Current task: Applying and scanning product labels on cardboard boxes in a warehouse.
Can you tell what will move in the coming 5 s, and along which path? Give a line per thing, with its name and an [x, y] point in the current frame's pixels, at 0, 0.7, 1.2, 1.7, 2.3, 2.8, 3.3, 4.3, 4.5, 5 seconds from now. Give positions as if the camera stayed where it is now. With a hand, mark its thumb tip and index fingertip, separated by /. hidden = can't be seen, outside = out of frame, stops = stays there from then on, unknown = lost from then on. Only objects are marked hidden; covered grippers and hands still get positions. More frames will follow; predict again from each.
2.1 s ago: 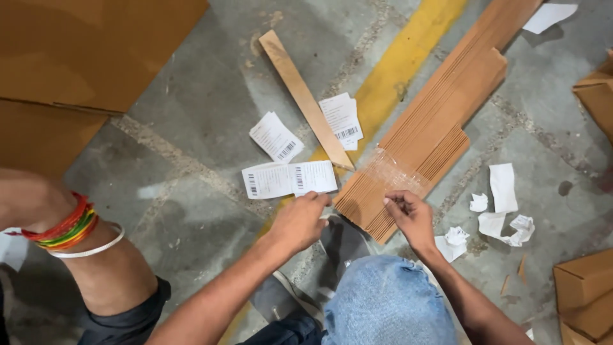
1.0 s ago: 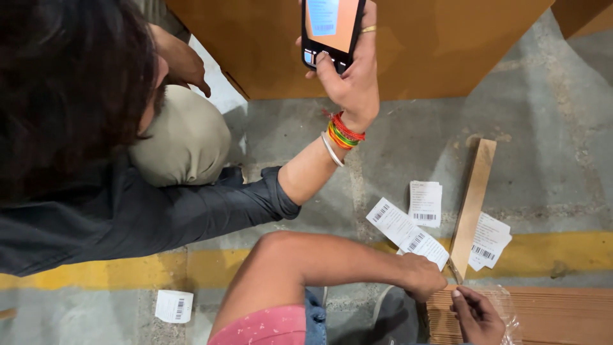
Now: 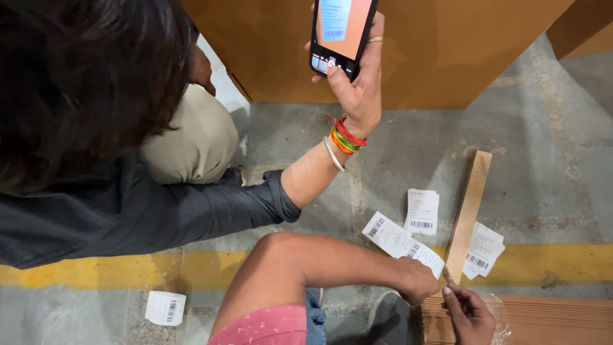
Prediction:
white barcode product label: hidden outside outside outside outside outside [393, 10] [351, 114] [347, 100] [346, 118]
white barcode product label: hidden outside outside outside outside outside outside outside outside [369, 165]
left hand: [413, 297]/[420, 296] [416, 257]/[424, 253] [375, 47]/[373, 24] [368, 59]/[368, 38] outside [371, 9]/outside [346, 20]/[377, 26] [349, 110]/[356, 108] [336, 86]/[348, 77] [342, 107]/[341, 84]
right hand: [447, 293]/[450, 286] [465, 201]/[468, 191] [416, 23]/[422, 16] [414, 14]/[417, 8] outside outside [391, 54]/[397, 32] outside outside [369, 139]/[373, 138]

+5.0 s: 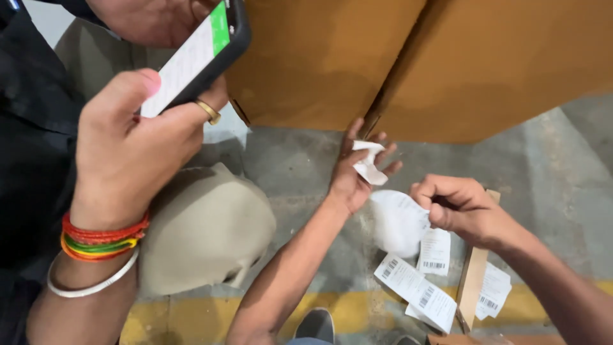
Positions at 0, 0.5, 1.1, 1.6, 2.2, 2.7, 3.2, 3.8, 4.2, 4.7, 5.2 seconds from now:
white barcode product label: [369, 162] [460, 249] outside outside outside outside outside outside outside stops
white barcode product label: [493, 290] [493, 290] [493, 290] [493, 290] [493, 290] [493, 290] [493, 290] [493, 290] [493, 290] [493, 290] [476, 304]
left hand: [369, 152]/[365, 124] [459, 234]/[498, 229] outside outside outside [429, 329]/[443, 330] outside outside/[415, 344] outside/[425, 344] outside/[418, 340] outside/[416, 337]
right hand: [410, 200]/[414, 199] [440, 263]/[454, 251] outside outside outside outside outside outside [473, 308]/[506, 309] [464, 306]/[480, 308] [472, 311]/[479, 312]

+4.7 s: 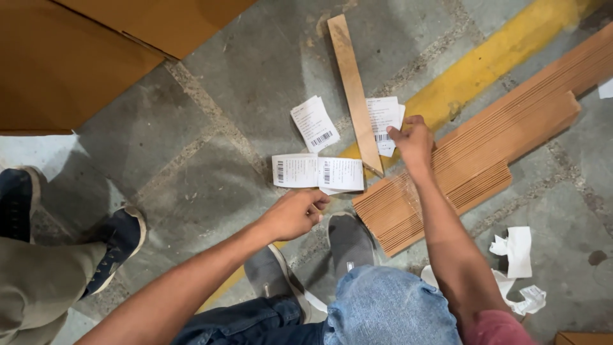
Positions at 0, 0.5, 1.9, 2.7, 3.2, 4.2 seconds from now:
white barcode product label: [383, 122] [386, 125] [370, 157] [327, 147] [331, 152] [321, 150]
left hand: [320, 216]/[325, 201] [315, 215]/[320, 200] [324, 177]/[339, 160] [320, 169]/[297, 143] [326, 176]/[310, 146] [344, 199]/[305, 200]
right hand: [388, 131]/[405, 121] [394, 132]/[402, 127] [378, 161]/[375, 101] [347, 170]/[347, 146] [351, 180]/[346, 150] [361, 190]/[361, 170]

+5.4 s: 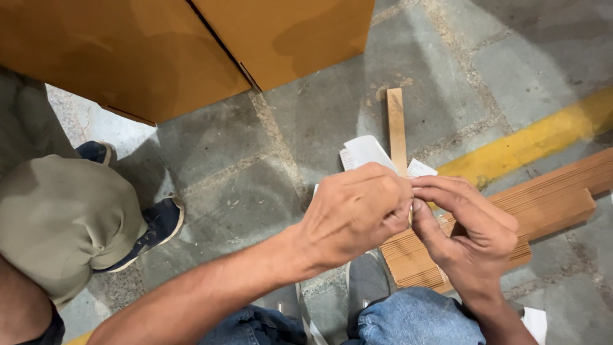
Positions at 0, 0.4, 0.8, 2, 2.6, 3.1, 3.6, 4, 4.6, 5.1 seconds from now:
white barcode product label: [370, 155] [366, 167] [375, 194] [239, 128] outside outside outside outside outside hidden
left hand: [407, 209]/[399, 200] [412, 214]/[405, 199] [347, 216]/[330, 191] [218, 142]/[170, 100] [111, 49]/[83, 17] [112, 25]/outside [148, 15]/outside [144, 5]/outside [169, 40]/outside [310, 169]/[316, 153]
right hand: [417, 200]/[417, 186] [429, 204]/[424, 192] [455, 169]/[446, 168] [268, 144]/[270, 145] outside/[146, 7] outside outside outside/[164, 4] [197, 35]/[211, 47] [415, 137]/[421, 132]

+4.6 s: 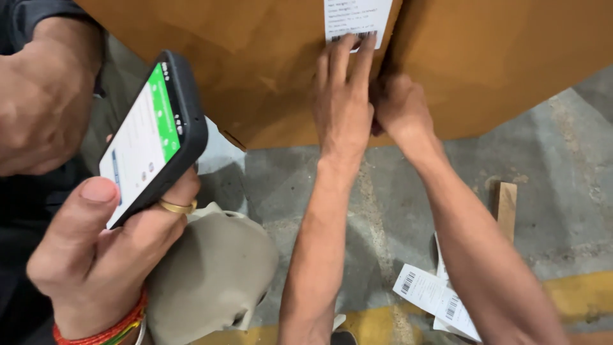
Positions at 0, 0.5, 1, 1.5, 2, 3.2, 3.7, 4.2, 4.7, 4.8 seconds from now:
white barcode product label: [453, 249] [453, 249] [466, 246] [461, 251] [515, 266] [529, 300] [509, 310] [503, 281] [500, 258] [501, 259]
small stack of barcode labels: [452, 249] [452, 249] [466, 247] [461, 251] [455, 255] [482, 249] stops
left hand: [355, 84]/[372, 37] [417, 241]/[428, 226] [464, 256]/[451, 231] [455, 256]/[442, 236] [452, 259]/[444, 240] [530, 295]/[531, 252] [509, 307]/[517, 245] [514, 290]/[507, 236] [511, 244]/[477, 201] [514, 245]/[480, 202]
right hand: [377, 83]/[379, 95] [544, 244]/[549, 240] [486, 260]/[493, 244] [482, 261]/[477, 258] [523, 259]/[522, 253] [535, 283]/[523, 276] [523, 295]/[512, 293] [538, 256]/[521, 248] [526, 314]/[515, 305] [525, 313]/[514, 304]

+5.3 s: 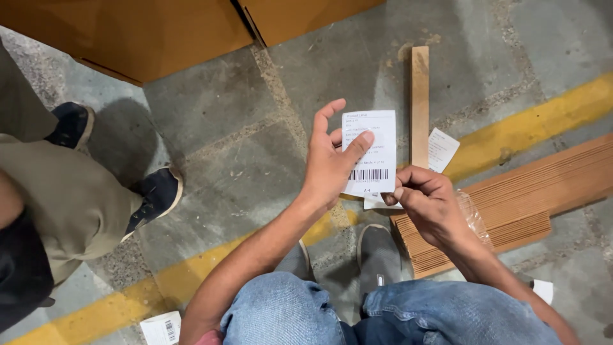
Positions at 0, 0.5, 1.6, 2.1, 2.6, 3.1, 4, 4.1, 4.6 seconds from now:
white barcode product label: [369, 153] [411, 147] [415, 142] [394, 202] [433, 124] [368, 33] outside outside outside
left hand: [368, 138]/[343, 105] [397, 189]/[396, 174] [388, 188]/[383, 177] [359, 175]/[363, 180] [379, 175]/[379, 170] [328, 158]/[324, 146] outside outside outside
right hand: [397, 192]/[391, 189] [400, 183]/[400, 182] [393, 190]/[397, 184] [478, 242]/[486, 235] [503, 235]/[500, 210] [375, 48]/[371, 17] outside outside outside

